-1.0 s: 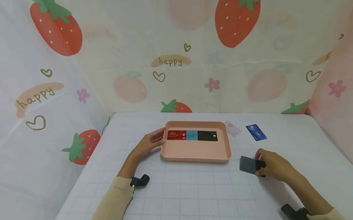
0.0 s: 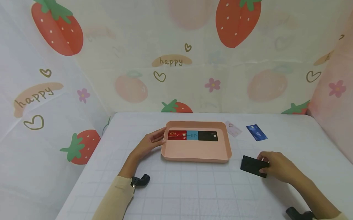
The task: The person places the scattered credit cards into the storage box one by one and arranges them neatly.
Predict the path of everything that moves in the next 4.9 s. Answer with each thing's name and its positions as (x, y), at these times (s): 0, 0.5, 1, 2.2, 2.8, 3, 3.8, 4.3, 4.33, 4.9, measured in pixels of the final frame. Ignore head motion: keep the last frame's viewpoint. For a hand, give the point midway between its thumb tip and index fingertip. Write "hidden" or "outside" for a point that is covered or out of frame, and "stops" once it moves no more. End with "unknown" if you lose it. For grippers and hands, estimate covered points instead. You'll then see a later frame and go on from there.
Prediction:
black credit card: (254, 166) (255, 166) (254, 163) (244, 156) (237, 152) (234, 150) (220, 146) (211, 146) (210, 146) (201, 147)
right hand: (251, 163) (252, 161) (251, 156) (242, 148) (235, 144) (232, 143) (219, 139) (210, 138) (209, 138) (200, 139)

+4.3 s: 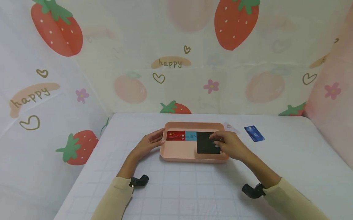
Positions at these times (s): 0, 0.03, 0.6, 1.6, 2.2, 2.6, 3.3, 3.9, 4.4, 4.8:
black credit card: (209, 147) (208, 147) (199, 147) (184, 149) (178, 148) (176, 148) stops
right hand: (208, 139) (207, 139) (199, 140) (184, 142) (180, 141) (178, 142) stops

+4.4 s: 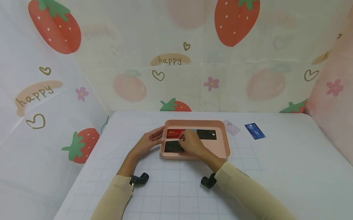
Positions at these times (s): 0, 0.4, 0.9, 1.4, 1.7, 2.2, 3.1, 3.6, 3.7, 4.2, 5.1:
right hand: (177, 138) (178, 138) (179, 138) (186, 135) (193, 133) (209, 128) (236, 120) (244, 123) (245, 124) (248, 129) (250, 131)

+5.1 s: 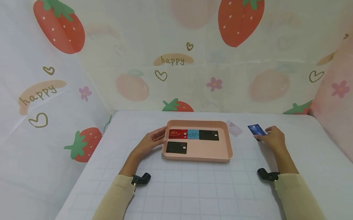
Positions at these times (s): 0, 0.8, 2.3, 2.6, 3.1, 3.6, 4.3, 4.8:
dark blue VIP card: (258, 132) (256, 132) (256, 129) (254, 126) (247, 125) (238, 126) (225, 131) (218, 135)
right hand: (253, 132) (253, 133) (254, 127) (252, 123) (245, 121) (237, 121) (224, 126) (217, 130)

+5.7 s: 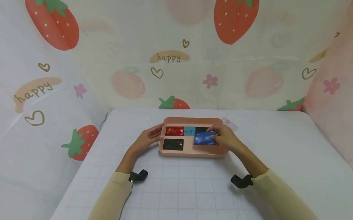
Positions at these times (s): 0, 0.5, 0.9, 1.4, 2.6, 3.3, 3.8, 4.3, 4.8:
dark blue VIP card: (205, 139) (199, 142) (195, 143) stops
right hand: (205, 132) (198, 135) (193, 137) (193, 137) (193, 135) (195, 136) (196, 133) (201, 130) (207, 125)

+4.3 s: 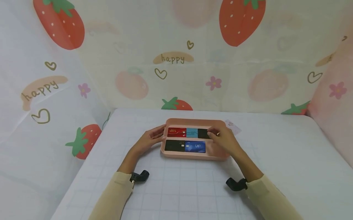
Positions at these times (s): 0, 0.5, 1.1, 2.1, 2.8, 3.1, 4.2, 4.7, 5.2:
right hand: (204, 131) (210, 127) (224, 122) (232, 128) (230, 129) (230, 129) (232, 130) (234, 128) (235, 128)

